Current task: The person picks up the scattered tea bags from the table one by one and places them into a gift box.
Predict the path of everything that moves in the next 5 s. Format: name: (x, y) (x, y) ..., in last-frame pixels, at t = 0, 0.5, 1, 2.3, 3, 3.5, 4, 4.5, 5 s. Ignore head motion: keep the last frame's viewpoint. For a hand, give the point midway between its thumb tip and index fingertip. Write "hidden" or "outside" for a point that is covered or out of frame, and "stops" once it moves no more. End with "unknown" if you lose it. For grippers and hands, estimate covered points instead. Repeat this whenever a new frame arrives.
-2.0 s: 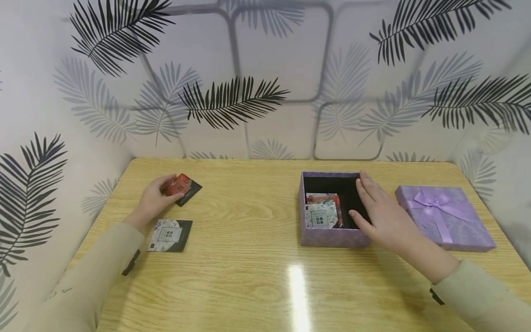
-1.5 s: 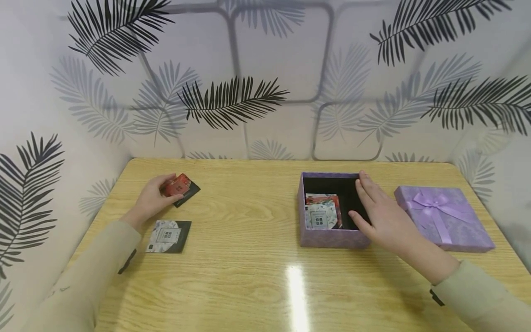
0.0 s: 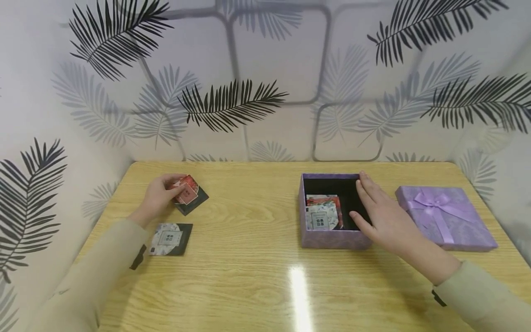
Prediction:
red and black tea bag: (190, 194) (193, 183) (228, 174) (323, 192) (325, 211) (323, 214) stops
left hand: (194, 180) (195, 171) (222, 160) (317, 177) (324, 195) (324, 194) (311, 191) (276, 183) (231, 179)

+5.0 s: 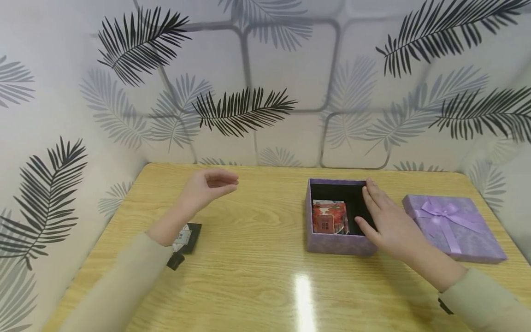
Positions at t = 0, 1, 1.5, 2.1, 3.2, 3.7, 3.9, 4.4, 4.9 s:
white and black tea bag: (185, 238) (185, 238) (185, 238) (181, 236) (178, 227) (198, 211) (207, 205) (240, 196) (273, 181)
left hand: (240, 182) (177, 203) (174, 219) (183, 226) (177, 215) (195, 196) (203, 192) (234, 182) (268, 166)

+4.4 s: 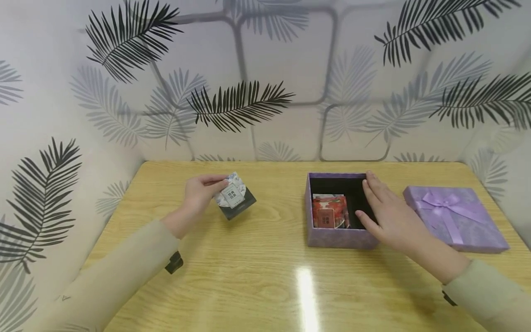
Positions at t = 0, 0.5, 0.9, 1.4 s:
white and black tea bag: (235, 196) (269, 179) (304, 175) hidden
left hand: (232, 178) (266, 162) (298, 157) unknown

